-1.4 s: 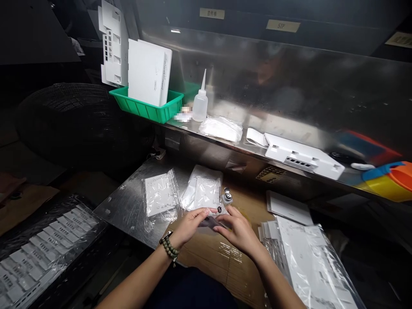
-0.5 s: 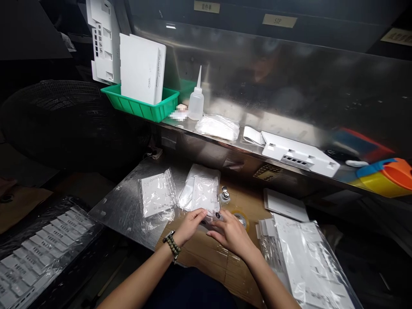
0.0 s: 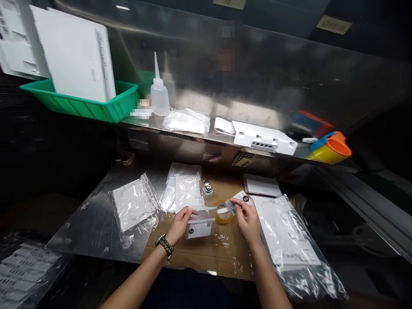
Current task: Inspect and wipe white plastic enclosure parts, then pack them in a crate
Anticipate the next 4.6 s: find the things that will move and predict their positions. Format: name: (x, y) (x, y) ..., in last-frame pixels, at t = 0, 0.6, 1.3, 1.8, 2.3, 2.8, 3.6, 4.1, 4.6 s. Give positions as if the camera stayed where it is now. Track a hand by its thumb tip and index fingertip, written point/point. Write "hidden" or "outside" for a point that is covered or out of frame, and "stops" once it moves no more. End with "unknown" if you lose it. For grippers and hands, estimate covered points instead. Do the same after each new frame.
clear adhesive pouch with label: (201, 222) (202, 249) (201, 249) (220, 217) (221, 217) (222, 213) stops
clear adhesive pouch: hidden hidden hidden hidden (180, 147) (194, 211) (206, 222) (210, 221) (202, 243)
white label card with black sticker: (242, 200) hidden hidden hidden (225, 224) (227, 201) (232, 219) (220, 212) (207, 235)
left hand: (194, 208)/(197, 215) (197, 192)/(200, 188) (189, 129)/(194, 117) (189, 127)/(193, 120) (175, 126)/(168, 130) (194, 203)/(188, 190) (202, 218)/(201, 222) (206, 217)/(202, 220) (206, 217)/(207, 224)
right hand: (236, 206)/(230, 201) (213, 255)/(209, 243) (214, 250)/(211, 237) (232, 212)/(232, 204) (228, 216)/(224, 219) (221, 217)/(221, 202) (233, 219)/(229, 214) (225, 216)/(230, 202) (212, 225)/(209, 226)

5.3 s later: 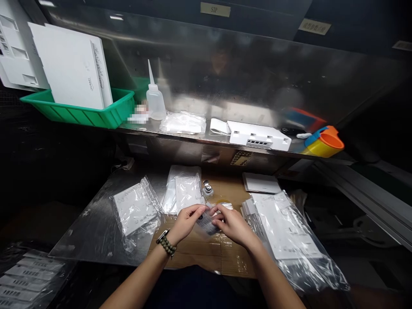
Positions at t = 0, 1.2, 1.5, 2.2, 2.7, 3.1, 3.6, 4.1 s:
clear adhesive pouch with label: (225, 208) (225, 208) (225, 208) (225, 208) (225, 208) (225, 208) (224, 214) (189, 255)
clear adhesive pouch: (207, 223) (234, 227) (230, 252) outside outside outside (239, 198) (234, 211)
white label card with black sticker: (207, 223) (237, 231) (231, 255) outside outside outside hidden hidden
left hand: (206, 208)/(210, 210) (209, 208)/(221, 225) (223, 245)/(219, 246) (225, 296)/(222, 290) outside/(226, 308) (206, 298)/(207, 291) (220, 221)/(218, 215) (181, 269)/(182, 249)
right hand: (215, 222)/(209, 218) (230, 227)/(229, 230) (228, 245)/(226, 245) (243, 307)/(242, 295) outside (228, 307)/(228, 292) (243, 217)/(237, 203) (232, 224)/(232, 215)

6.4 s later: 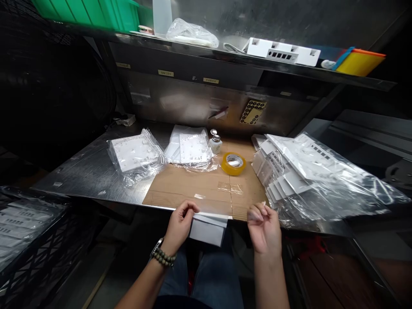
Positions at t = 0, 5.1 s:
clear adhesive pouch with label: (209, 228) (78, 174)
left hand: (196, 206)/(197, 207) (66, 193)/(67, 192)
right hand: (266, 204)/(268, 212) (84, 158)/(90, 167)

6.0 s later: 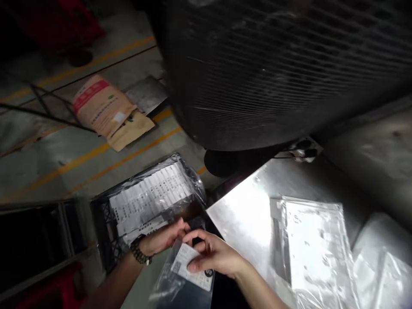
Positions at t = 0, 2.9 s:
clear adhesive pouch with label: (183, 279) (132, 220)
left hand: (184, 218)/(189, 239) (127, 222)/(129, 218)
right hand: (191, 275)/(185, 245) (95, 251)/(98, 251)

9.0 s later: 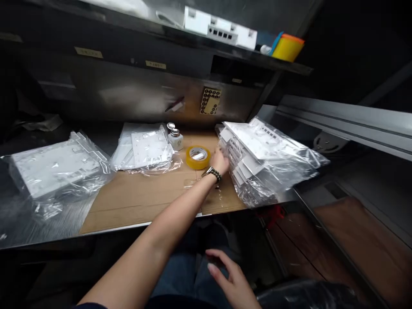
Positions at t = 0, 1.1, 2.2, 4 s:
clear adhesive pouch: hidden (244, 256) (241, 238) (236, 231)
white label card with black sticker: hidden (246, 270) (239, 249) hidden
white adhesive backing strip: hidden (250, 230) (272, 227) (345, 242)
left hand: (229, 158)/(223, 149) (238, 225)/(235, 234) (227, 217)/(227, 215) (224, 239)/(228, 219)
right hand: (210, 261)/(205, 251) (258, 235)/(261, 230) (282, 228)/(283, 227) (352, 230)/(350, 235)

